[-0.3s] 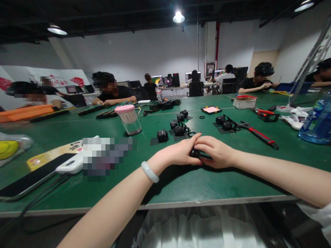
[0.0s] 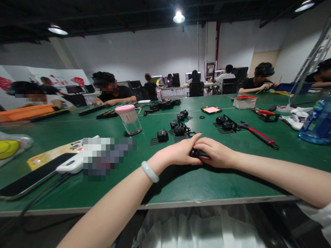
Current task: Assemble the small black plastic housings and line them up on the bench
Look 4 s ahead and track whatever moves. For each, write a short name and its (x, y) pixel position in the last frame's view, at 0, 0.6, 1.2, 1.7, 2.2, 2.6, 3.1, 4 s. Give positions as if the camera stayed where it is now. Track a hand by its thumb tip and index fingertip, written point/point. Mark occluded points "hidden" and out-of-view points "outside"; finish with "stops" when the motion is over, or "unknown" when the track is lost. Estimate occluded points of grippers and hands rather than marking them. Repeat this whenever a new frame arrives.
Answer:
right hand: (202, 159)/(194, 151) (200, 158)/(194, 148) (203, 156)/(197, 149) (201, 157)/(196, 155) (199, 154)/(193, 148) (196, 145)/(197, 151) (203, 159)/(196, 151) (201, 158)/(194, 150)

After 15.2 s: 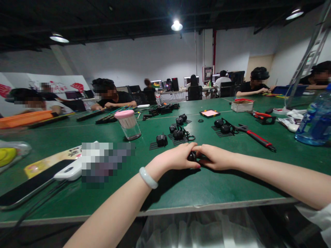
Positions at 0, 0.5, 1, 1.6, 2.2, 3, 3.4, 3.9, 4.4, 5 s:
left hand: (200, 169)/(201, 147) (198, 168)/(198, 144) (199, 168)/(199, 145) (199, 168)/(199, 145) (199, 167)/(200, 145) (199, 166)/(199, 141) (199, 167)/(199, 140) (199, 168)/(200, 143) (199, 167)/(196, 151) (198, 168)/(196, 150)
right hand: (203, 163)/(193, 155) (204, 163)/(193, 157) (204, 164)/(195, 158) (203, 164)/(193, 157) (204, 164)/(192, 153) (201, 164)/(192, 152) (198, 163)/(194, 155) (195, 155)/(192, 156) (197, 158)/(195, 156) (197, 158)/(196, 157)

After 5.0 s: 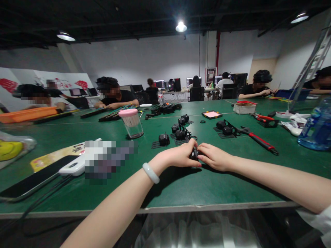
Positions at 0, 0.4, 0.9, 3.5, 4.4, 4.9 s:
left hand: (201, 167)/(199, 150) (199, 165)/(199, 145) (199, 164)/(199, 147) (197, 161)/(199, 145) stops
right hand: (199, 158)/(198, 156) (201, 166)/(194, 151) (200, 164)/(194, 152) unknown

